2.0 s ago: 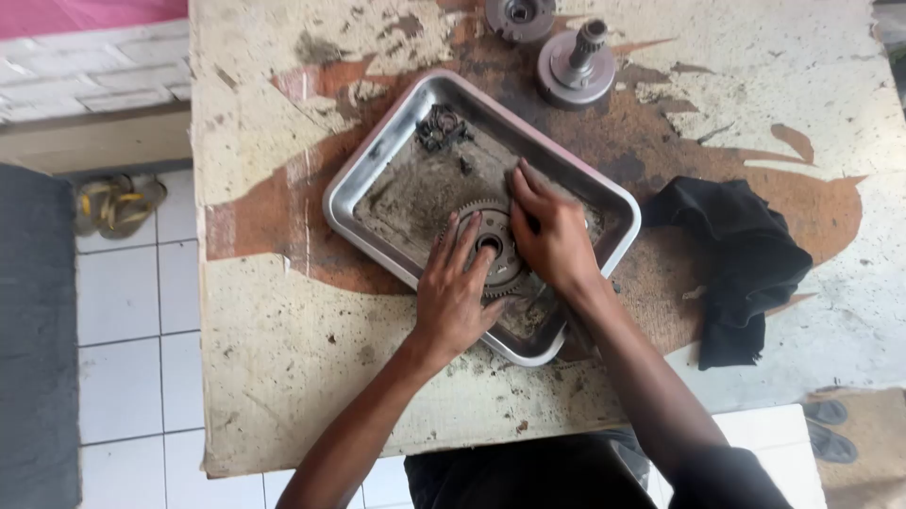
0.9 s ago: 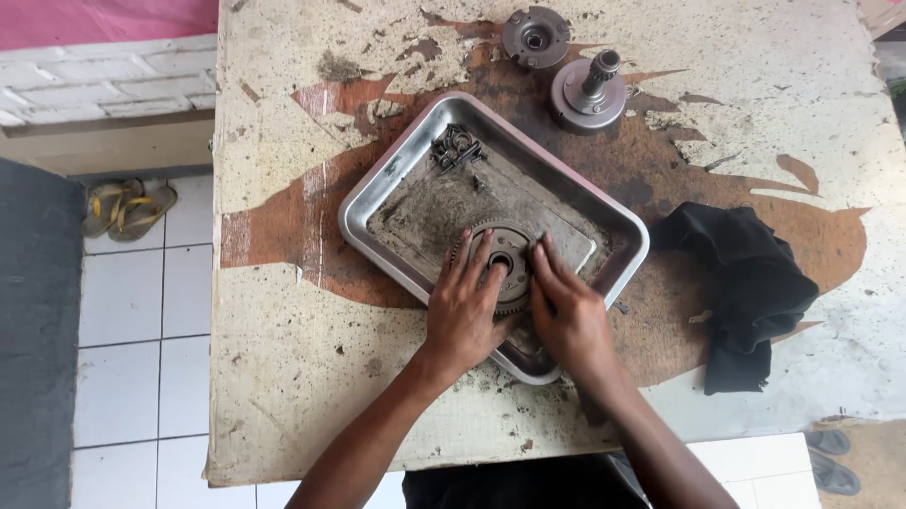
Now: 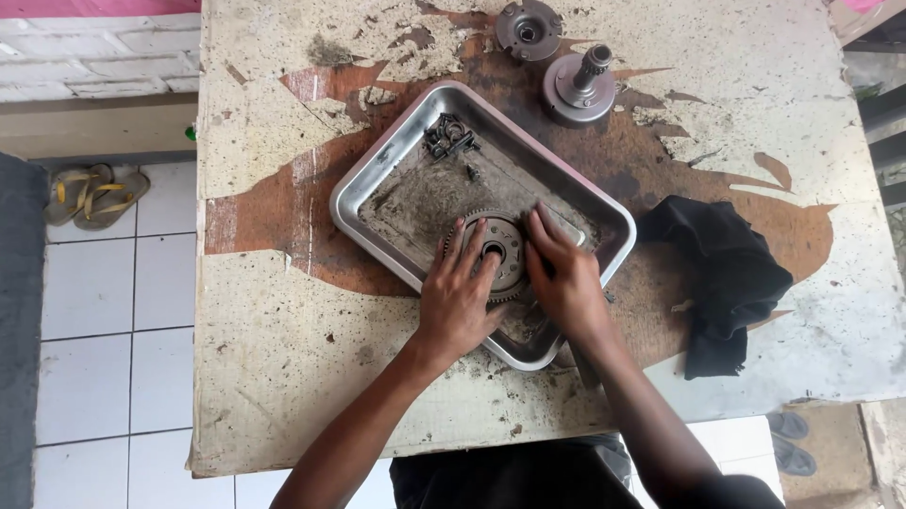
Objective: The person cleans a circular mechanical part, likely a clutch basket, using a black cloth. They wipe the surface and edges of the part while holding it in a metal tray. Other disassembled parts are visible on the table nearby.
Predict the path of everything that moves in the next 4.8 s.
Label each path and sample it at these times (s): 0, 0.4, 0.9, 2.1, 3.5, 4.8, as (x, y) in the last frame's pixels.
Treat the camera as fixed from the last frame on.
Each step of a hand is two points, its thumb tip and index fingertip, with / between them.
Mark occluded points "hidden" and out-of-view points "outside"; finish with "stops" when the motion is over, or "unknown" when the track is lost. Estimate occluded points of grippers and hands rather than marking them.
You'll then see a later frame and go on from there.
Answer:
long-handled wire brush: (565, 322) (561, 311) (556, 296) (564, 331) (555, 288) (563, 324)
left hand: (506, 308)/(495, 261) (509, 302)/(491, 256) (509, 306)/(498, 264) (522, 304)/(499, 262) stops
right hand: (529, 249)/(526, 210) (491, 207)/(484, 168) (513, 212)/(508, 175) (529, 273)/(523, 236) (509, 196)/(511, 182) (517, 230)/(517, 208)

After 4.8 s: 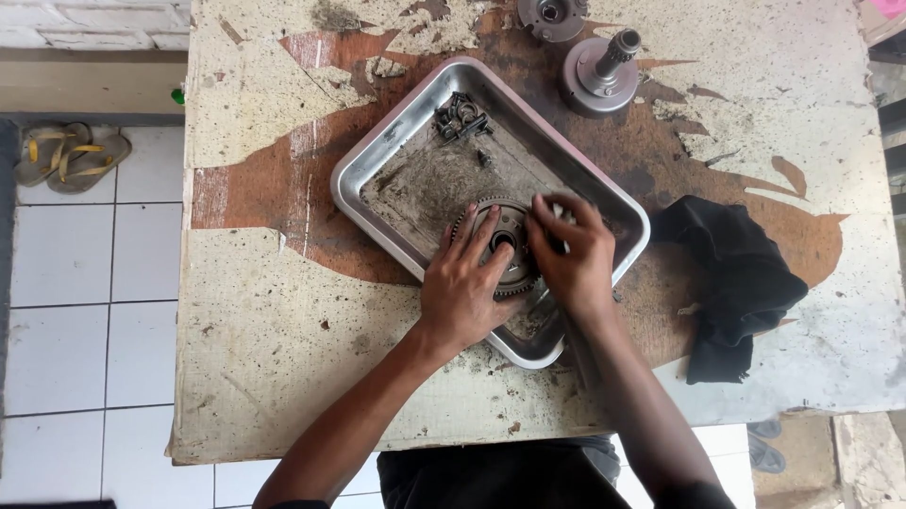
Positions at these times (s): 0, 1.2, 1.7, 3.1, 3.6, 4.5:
right hand: (527, 222)/(528, 198) (524, 212)/(524, 184) (525, 237)/(522, 207) (521, 233)/(523, 204) (524, 242)/(527, 211) (521, 225)/(522, 196)

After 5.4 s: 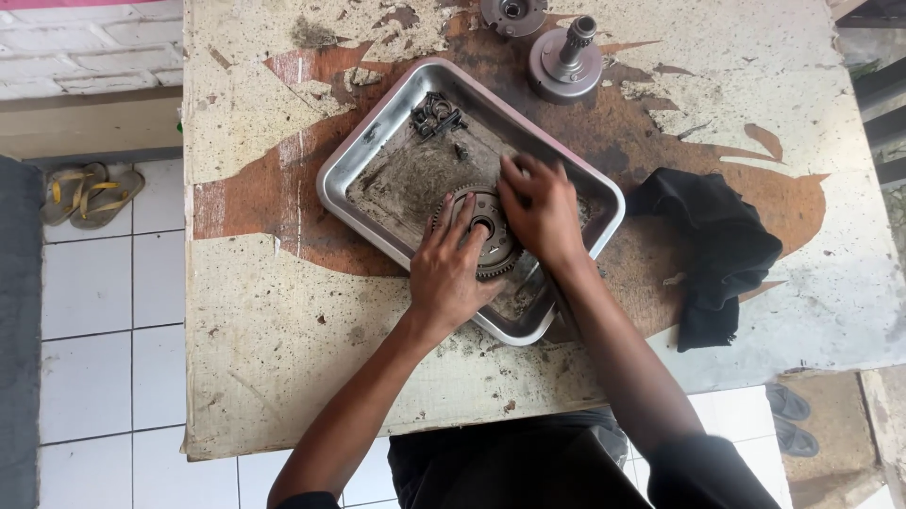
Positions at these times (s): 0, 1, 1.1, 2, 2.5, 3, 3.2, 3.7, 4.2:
long-handled wire brush: (545, 274) (606, 255) (596, 257) (558, 285) (550, 282) (545, 273) (549, 288) (556, 302) (557, 322)
left hand: (501, 278)/(485, 237) (477, 277)/(480, 233) (472, 279)/(485, 234) (500, 279)/(486, 237) (493, 279)/(479, 231) (492, 286)/(479, 241) (487, 295)/(477, 239) stops
right hand: (497, 183)/(494, 157) (586, 175)/(584, 159) (571, 178)/(572, 159) (507, 201)/(508, 173) (498, 209)/(491, 178) (499, 189)/(496, 164) (505, 201)/(502, 172) (508, 218)/(504, 190) (512, 237)/(504, 206)

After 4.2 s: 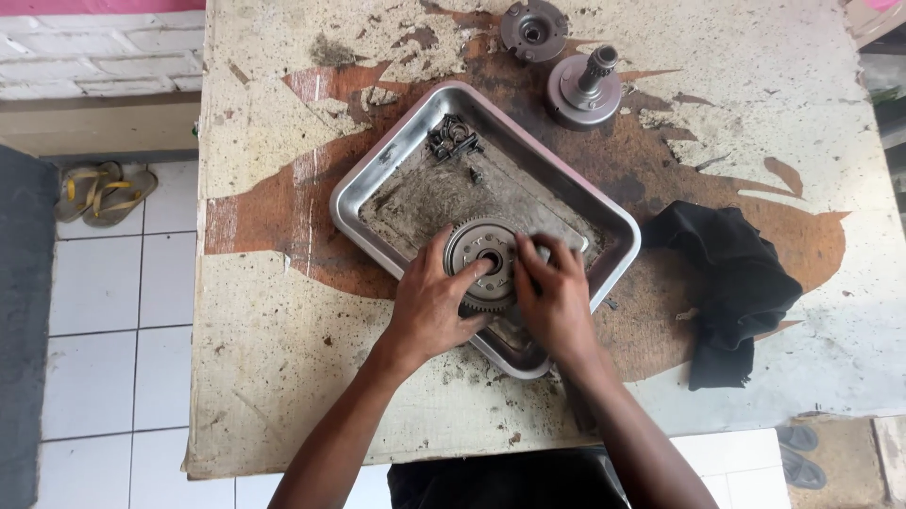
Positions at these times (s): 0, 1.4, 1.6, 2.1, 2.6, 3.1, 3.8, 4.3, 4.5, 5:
long-handled wire brush: (559, 353) (547, 330) (536, 318) (535, 307) (544, 294) (547, 293) (560, 328) (555, 330) (545, 272) (555, 311)
left hand: (486, 316)/(486, 266) (477, 307)/(480, 258) (482, 309)/(478, 258) (494, 306)/(480, 261) stops
right hand: (517, 264)/(510, 233) (516, 236)/(513, 210) (500, 224)/(497, 197) (498, 218)/(493, 191) (501, 199)/(497, 176) (500, 201)/(491, 178) (509, 250)/(502, 224) (510, 242)/(509, 218) (496, 187)/(489, 164) (504, 231)/(500, 207)

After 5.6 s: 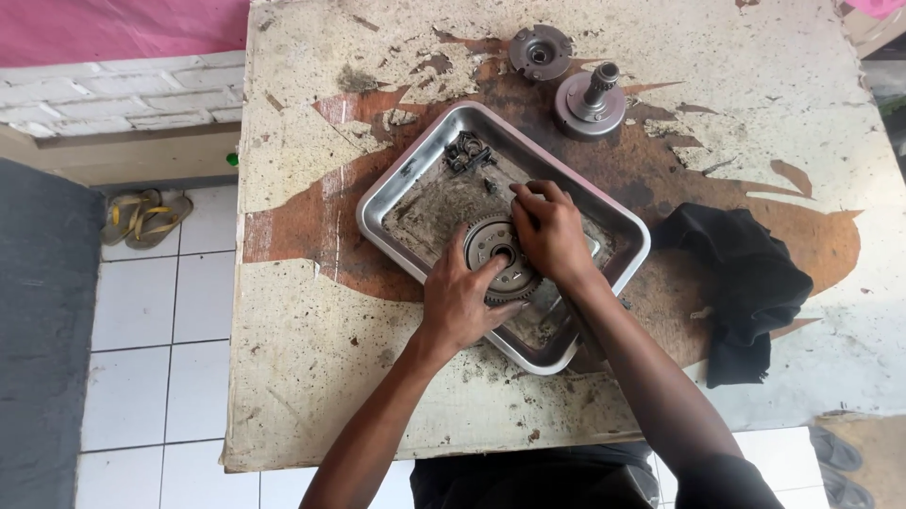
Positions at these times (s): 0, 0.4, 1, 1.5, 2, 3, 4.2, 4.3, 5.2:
long-handled wire brush: (563, 288) (564, 297) (581, 312) (575, 329) (577, 334) (592, 301) (573, 328) (570, 306) (561, 280)
right hand: (514, 210)/(509, 190) (514, 218)/(510, 196) (527, 232)/(522, 210) (524, 253)/(516, 229) (524, 256)/(519, 230) (547, 224)/(549, 201) (530, 238)/(531, 213) (526, 217)/(525, 193) (514, 202)/(512, 182)

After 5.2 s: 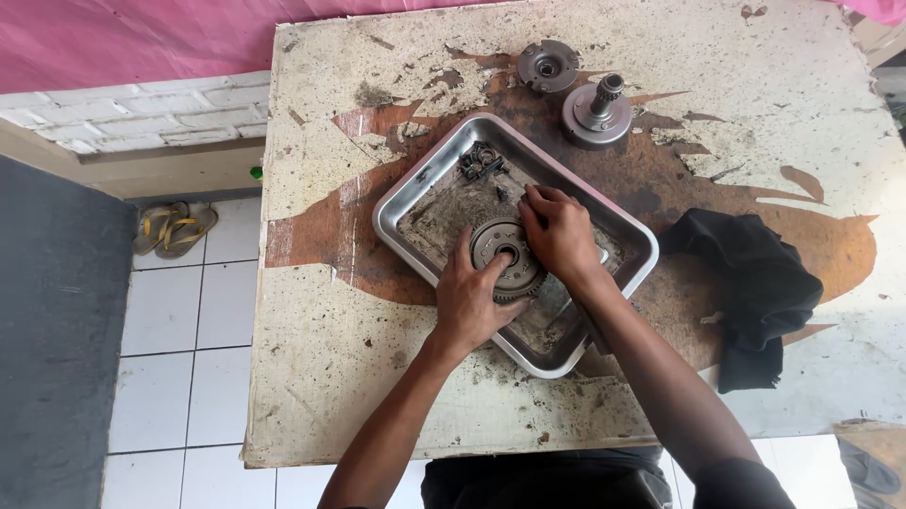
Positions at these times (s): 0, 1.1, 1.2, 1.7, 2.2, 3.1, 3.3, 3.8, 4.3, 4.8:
long-handled wire brush: (571, 286) (574, 337) (569, 313) (566, 297) (563, 292) (567, 295) (578, 311) (585, 317) (588, 331) (582, 342)
right hand: (523, 210)/(522, 191) (533, 255)/(531, 227) (526, 232)/(523, 208) (525, 211)/(523, 189) (521, 202)/(518, 181) (525, 210)/(521, 191) (535, 225)/(531, 202) (536, 233)/(532, 212) (541, 254)/(535, 226) (535, 262)/(531, 234)

